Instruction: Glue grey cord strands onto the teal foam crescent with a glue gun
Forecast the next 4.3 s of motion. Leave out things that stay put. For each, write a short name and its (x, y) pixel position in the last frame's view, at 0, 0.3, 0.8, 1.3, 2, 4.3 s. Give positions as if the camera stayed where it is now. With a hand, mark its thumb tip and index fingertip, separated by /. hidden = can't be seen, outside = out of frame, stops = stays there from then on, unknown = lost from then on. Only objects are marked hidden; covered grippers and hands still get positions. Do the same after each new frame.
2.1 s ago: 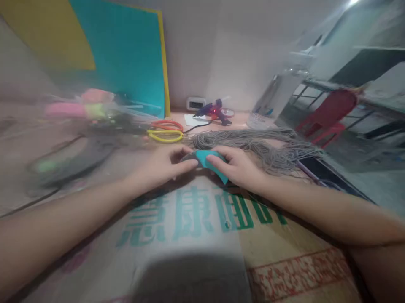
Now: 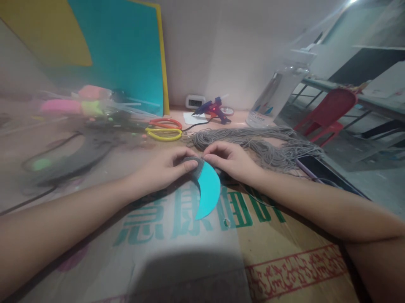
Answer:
teal foam crescent partly wrapped in grey cord: (202, 171) (204, 166) (200, 158) (199, 160) (199, 158) (203, 148)
grey cord strand: (204, 158) hidden hidden hidden (191, 148) hidden
left hand: (198, 163)/(200, 164) (199, 164)/(195, 165) (197, 157)/(193, 157) (196, 157)/(191, 159) (187, 141)/(193, 146) unknown
right hand: (203, 158)/(204, 159) (211, 146)/(206, 144) (207, 159)/(210, 164) (206, 160)/(208, 165) (206, 158)/(209, 163) (215, 143)/(215, 152)

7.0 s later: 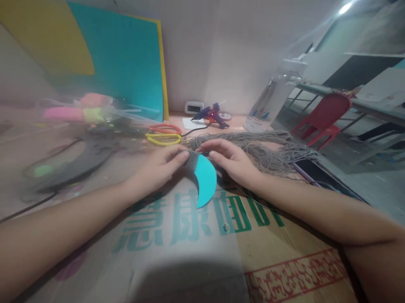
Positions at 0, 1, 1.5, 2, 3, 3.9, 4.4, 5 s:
teal foam crescent partly wrapped in grey cord: (197, 165) (198, 172) (199, 176) (197, 155) (195, 158) (198, 152) (202, 152) (211, 136)
left hand: (190, 153)/(190, 160) (194, 159)/(189, 168) (197, 165)/(192, 172) (189, 150)/(188, 155) (193, 158)/(188, 164) (194, 161)/(191, 159) (195, 163)/(190, 164) (193, 159)/(190, 169)
right hand: (209, 153)/(204, 148) (204, 161)/(201, 157) (203, 162)/(203, 165) (212, 148)/(212, 155) (205, 159)/(213, 169) (208, 154)/(215, 165) (208, 153)/(210, 163) (219, 138)/(215, 148)

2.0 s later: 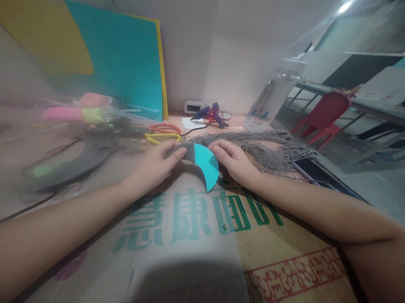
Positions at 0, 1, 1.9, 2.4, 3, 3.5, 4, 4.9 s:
teal foam crescent partly wrapped in grey cord: (196, 155) (195, 158) (197, 151) (201, 152) (210, 136) (198, 152) (203, 145) (186, 140)
grey cord strand: hidden hidden hidden hidden hidden hidden (215, 139) (266, 102)
left hand: (188, 150)/(187, 155) (192, 158)/(188, 164) (194, 160)/(190, 159) (194, 163)/(190, 164) (192, 159)/(189, 168) (186, 149)/(185, 150) (185, 150)/(191, 161) (178, 144)/(177, 153)
right hand: (211, 147)/(211, 154) (205, 159)/(213, 169) (207, 154)/(214, 165) (207, 153)/(210, 163) (218, 138)/(215, 147) (203, 159)/(202, 161) (221, 150)/(202, 135) unknown

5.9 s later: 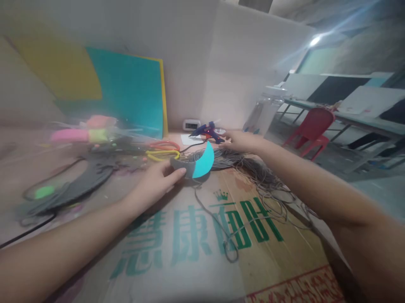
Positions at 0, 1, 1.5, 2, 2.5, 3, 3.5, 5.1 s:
teal foam crescent partly wrapped in grey cord: (194, 169) (194, 169) (189, 163) (190, 162) (189, 162) (189, 162) (189, 162) (193, 165)
dark blue glue gun: (208, 131) (230, 123) (230, 174) (228, 174) (228, 173) (227, 174) (228, 173) (229, 170)
left hand: (186, 170)/(186, 170) (185, 169)/(182, 174) (180, 162)/(176, 172) (181, 163)/(179, 170) (181, 164)/(180, 170) (182, 164)/(179, 170) (182, 164)/(178, 171) (185, 166)/(181, 168)
right hand: (220, 147)/(220, 141) (220, 135)/(218, 134) (219, 183)/(220, 180) (217, 181)/(226, 180) (216, 181)/(225, 181) (216, 181)/(225, 180) (215, 180)/(224, 179) (217, 177)/(220, 172)

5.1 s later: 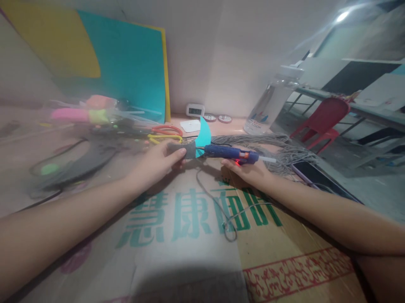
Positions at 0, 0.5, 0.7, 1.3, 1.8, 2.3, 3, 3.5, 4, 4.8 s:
teal foam crescent partly wrapped in grey cord: (196, 149) (197, 150) (197, 150) (198, 152) (195, 147) (194, 144) (194, 145) (195, 146) (195, 147) (203, 159)
dark blue glue gun: (233, 155) (233, 154) (234, 154) (235, 153) (234, 156) (232, 157) (232, 156) (232, 156) (232, 155) (260, 120)
left hand: (187, 150)/(183, 152) (188, 151)/(185, 153) (188, 152)/(185, 153) (189, 153)/(186, 155) (187, 148)/(184, 153) (185, 147)/(184, 151) (185, 147)/(184, 151) (186, 148)/(184, 151) (186, 148)/(184, 150) (192, 158)/(188, 162)
right hand: (220, 162)/(223, 158) (219, 161)/(225, 157) (219, 161)/(224, 157) (222, 157)/(231, 156) (221, 162)/(225, 162) (219, 164)/(230, 164) (219, 163)/(230, 165) (219, 163)/(229, 165) (219, 162)/(222, 159) (256, 120)/(239, 134)

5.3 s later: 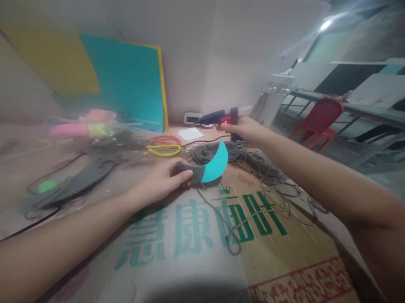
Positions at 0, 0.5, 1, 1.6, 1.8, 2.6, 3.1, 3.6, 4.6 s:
teal foam crescent partly wrapped in grey cord: (204, 173) (202, 169) (193, 152) (192, 155) (188, 153) (201, 171) (203, 176) (205, 179) (209, 192)
dark blue glue gun: (223, 118) (208, 126) stops
grey cord strand: (230, 232) (230, 232) (230, 232) (225, 223) (227, 220) (227, 216) (226, 216) (227, 211) (218, 172)
left hand: (194, 173)/(189, 176) (192, 168)/(188, 171) (189, 163)/(185, 161) (187, 159)/(179, 166) (184, 156)/(175, 166) (196, 174)/(185, 177) (198, 177)/(186, 178) (198, 181)/(188, 180) (200, 191)/(196, 190)
right hand: (219, 127)/(219, 127) (209, 133)/(211, 129) (219, 138)/(217, 132) (205, 171)/(199, 172) (207, 174)/(199, 171) (209, 170)/(208, 170) (209, 173)/(206, 172) (209, 166)/(207, 166) (215, 161)/(217, 162)

